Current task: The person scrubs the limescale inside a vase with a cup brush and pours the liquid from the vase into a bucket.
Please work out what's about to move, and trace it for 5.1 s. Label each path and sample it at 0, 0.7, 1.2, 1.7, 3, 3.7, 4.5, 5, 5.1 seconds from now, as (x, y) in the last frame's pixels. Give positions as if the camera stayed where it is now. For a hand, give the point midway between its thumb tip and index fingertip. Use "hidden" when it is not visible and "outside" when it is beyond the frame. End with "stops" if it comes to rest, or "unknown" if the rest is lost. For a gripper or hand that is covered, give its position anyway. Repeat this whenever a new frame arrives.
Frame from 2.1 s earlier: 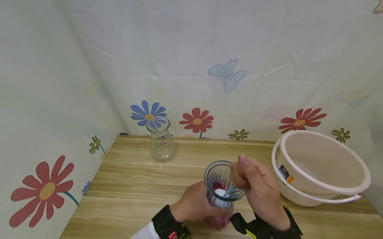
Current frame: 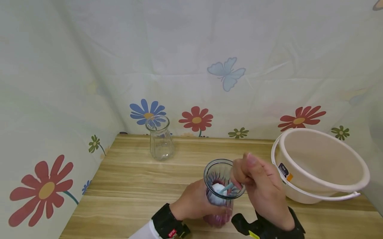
blue cup brush with white sponge head: (226, 189) (222, 190) (218, 195) (217, 195) (223, 187) (219, 189) (221, 187) (230, 186) (229, 186)
right hand: (251, 167) (239, 171) (219, 172) (221, 171) (238, 166) (219, 171) (232, 167) (258, 168) (253, 167)

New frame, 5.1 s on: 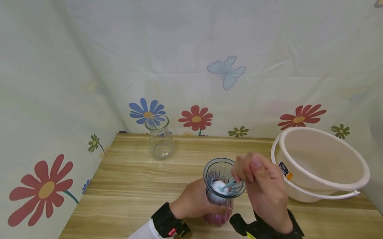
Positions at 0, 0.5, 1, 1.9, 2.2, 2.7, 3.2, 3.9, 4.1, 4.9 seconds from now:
blue cup brush with white sponge head: (229, 185) (221, 186) (218, 188) (229, 186) (228, 184) (220, 186) (221, 188) (226, 189) stops
right hand: (253, 167) (229, 169) (219, 170) (258, 174) (250, 170) (223, 167) (218, 169) (228, 171) (241, 172) (227, 170)

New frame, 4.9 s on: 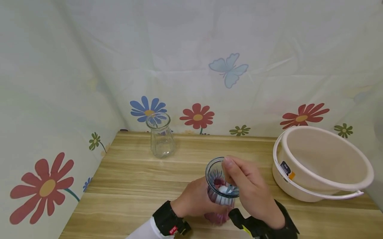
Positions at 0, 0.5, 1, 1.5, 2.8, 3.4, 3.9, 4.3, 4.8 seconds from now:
blue cup brush with white sponge head: (229, 189) (224, 191) (227, 191) (233, 187) (221, 196) (228, 188) (232, 186) (223, 188) (219, 190)
right hand: (230, 169) (219, 171) (231, 172) (257, 169) (222, 174) (252, 168) (266, 166) (238, 166) (228, 169)

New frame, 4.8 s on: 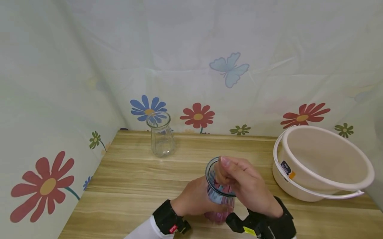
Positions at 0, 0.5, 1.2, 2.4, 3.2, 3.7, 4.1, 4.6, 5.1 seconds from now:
blue cup brush with white sponge head: (219, 189) (224, 185) (237, 182) (222, 186) (234, 184) (231, 181) (227, 181) (227, 183) (234, 184)
right hand: (228, 168) (240, 163) (280, 166) (236, 166) (274, 177) (260, 167) (237, 163) (230, 164) (263, 175)

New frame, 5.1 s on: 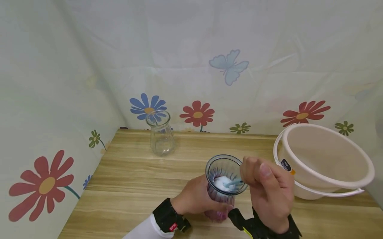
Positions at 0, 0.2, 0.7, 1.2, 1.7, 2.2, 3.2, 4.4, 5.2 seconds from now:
blue cup brush with white sponge head: (234, 183) (235, 182) (232, 182) (226, 184) (226, 185) (229, 186) (224, 188) (232, 182) (224, 189)
right hand: (263, 173) (266, 175) (251, 164) (228, 162) (224, 163) (237, 167) (219, 170) (260, 164) (229, 169)

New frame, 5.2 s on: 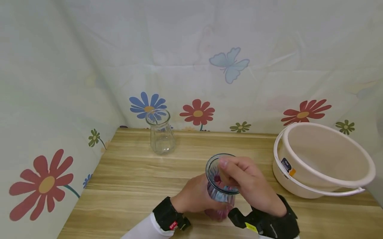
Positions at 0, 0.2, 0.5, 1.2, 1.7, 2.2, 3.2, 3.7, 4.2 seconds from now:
blue cup brush with white sponge head: (224, 189) (224, 188) (227, 184) (233, 181) (222, 186) (219, 190) (234, 180) (227, 182) (224, 187)
right hand: (228, 169) (233, 167) (248, 164) (267, 166) (236, 167) (225, 173) (259, 167) (228, 163) (219, 167)

